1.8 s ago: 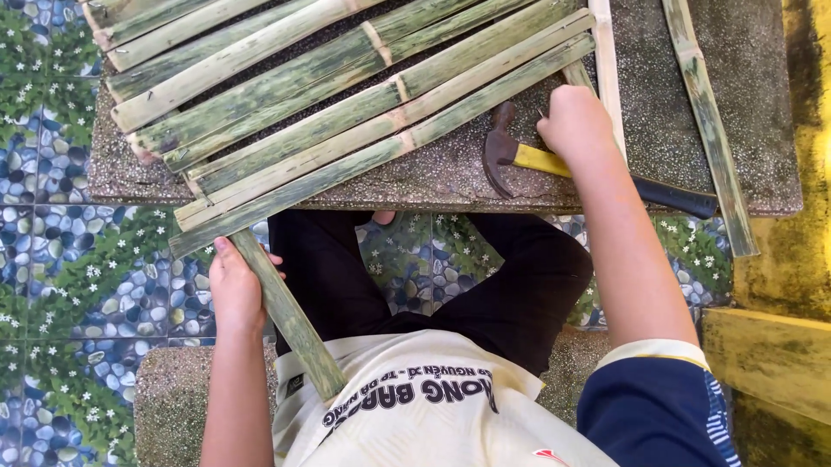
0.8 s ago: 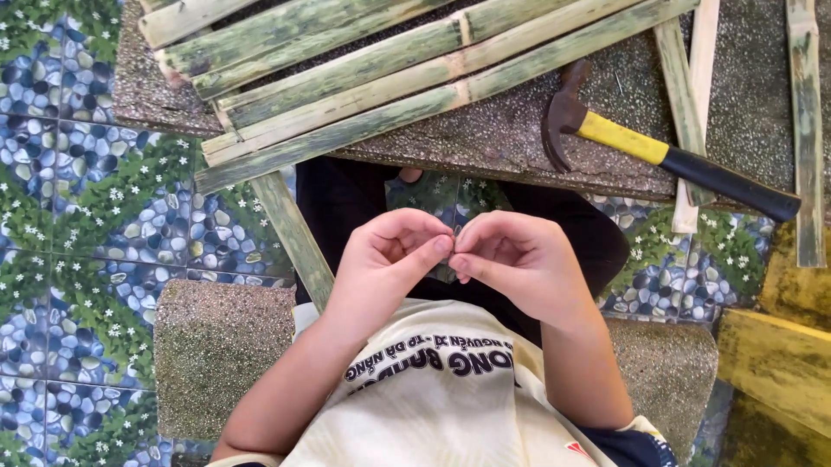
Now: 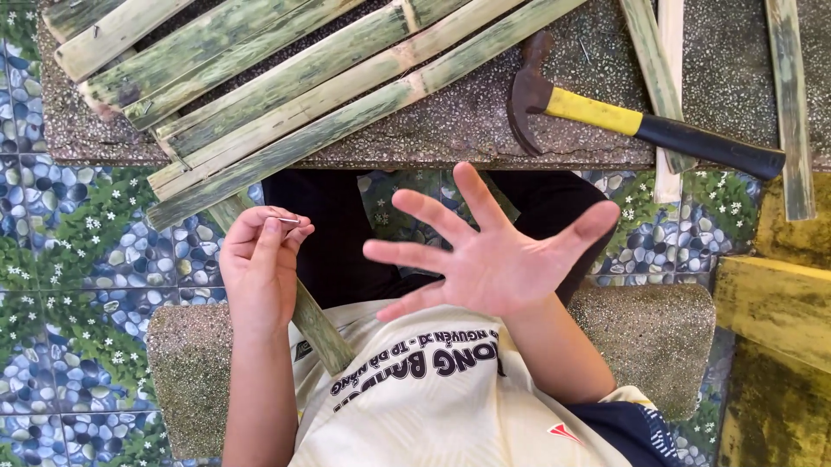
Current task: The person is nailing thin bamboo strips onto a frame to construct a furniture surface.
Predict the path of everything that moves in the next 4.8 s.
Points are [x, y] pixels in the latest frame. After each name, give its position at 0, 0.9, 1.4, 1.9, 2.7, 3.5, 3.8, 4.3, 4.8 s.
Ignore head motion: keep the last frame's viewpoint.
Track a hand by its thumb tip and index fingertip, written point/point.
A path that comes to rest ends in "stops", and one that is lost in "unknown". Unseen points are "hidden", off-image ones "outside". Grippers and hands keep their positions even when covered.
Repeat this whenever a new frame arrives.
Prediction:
small metal nail: [288, 222] [284, 221] [278, 221] [275, 221] [271, 216] hidden hidden [267, 213] [275, 221]
left hand: [273, 224]/[281, 217] [266, 219]/[274, 217] [265, 218]/[274, 221] [261, 219]/[270, 222] [261, 216]/[265, 210] [271, 227]/[272, 194] [265, 222]/[269, 193] [272, 219]/[279, 206] [277, 222]/[268, 230]
right hand: [604, 211]/[465, 155] [446, 243]/[466, 248] [447, 235]/[472, 237] [452, 215]/[453, 224] [454, 222]/[450, 215] [452, 219]/[450, 215] [452, 217]/[450, 215] [471, 204]/[449, 216] [463, 212]/[448, 217]

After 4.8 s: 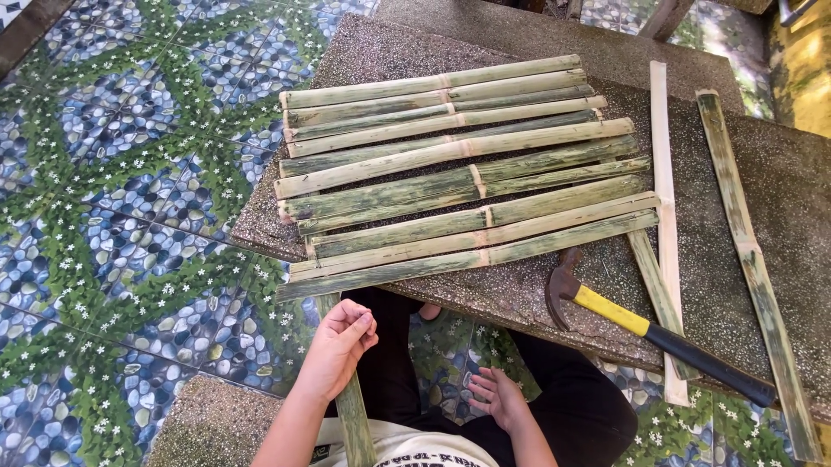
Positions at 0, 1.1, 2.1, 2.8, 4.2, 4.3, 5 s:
small metal nail: [369, 315] [376, 328] [370, 328] [367, 321] [349, 308] stops
left hand: [369, 317]/[362, 320] [377, 333]/[376, 327] [375, 331]/[365, 334] [365, 320]/[364, 323] [351, 307]/[349, 311] [349, 307]/[347, 310] [345, 305]/[342, 310]
right hand: [493, 368]/[478, 370] [494, 367]/[479, 369] [494, 367]/[480, 369] [482, 359]/[509, 347] [598, 381]/[608, 382] stops

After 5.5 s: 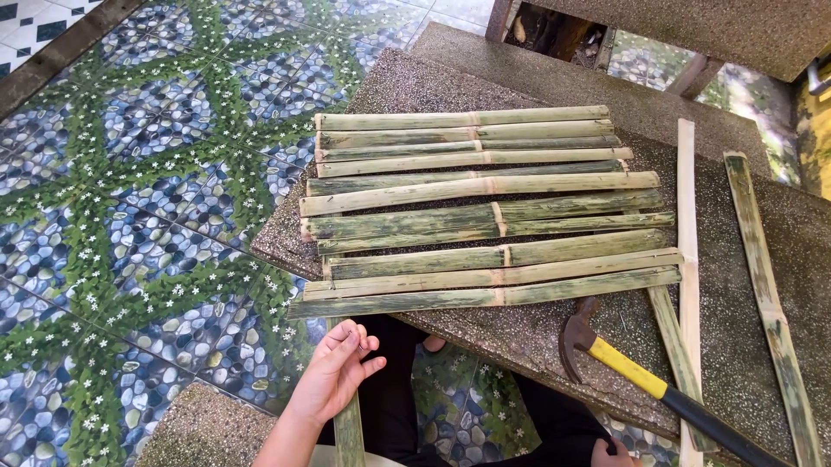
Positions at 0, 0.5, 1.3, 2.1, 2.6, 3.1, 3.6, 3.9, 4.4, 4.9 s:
left hand: [357, 333]/[353, 338] [359, 334]/[360, 339] [356, 333]/[363, 330] [355, 334]/[353, 323] [354, 334]/[353, 325] [356, 335]/[354, 325] [355, 335]/[351, 328] [354, 334]/[353, 324] [352, 334]/[360, 321] [352, 333]/[354, 325]

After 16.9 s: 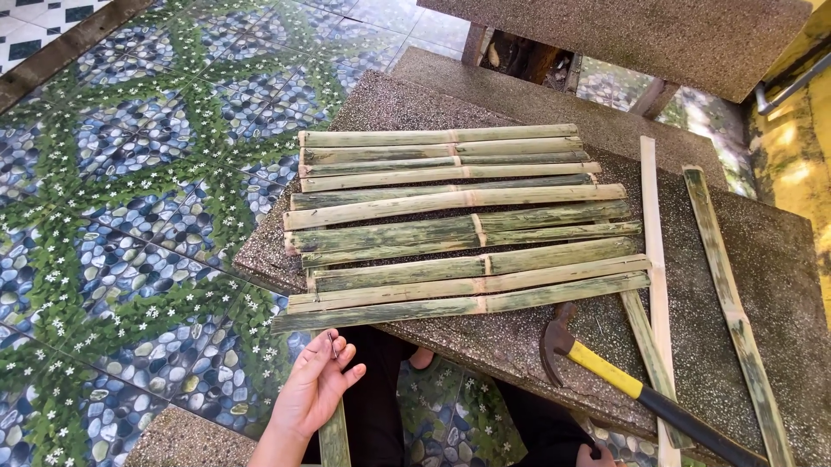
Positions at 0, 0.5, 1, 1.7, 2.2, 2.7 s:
left hand: [328, 344]/[334, 336] [325, 339]/[330, 335] [327, 346]/[326, 346] [311, 342]/[315, 342] [292, 348]/[298, 346] [291, 335]/[297, 333]
right hand: [589, 444]/[598, 442] [591, 442]/[596, 448] [587, 440]/[598, 437] [575, 432]/[586, 428] [569, 433]/[579, 426] [575, 434]/[585, 430]

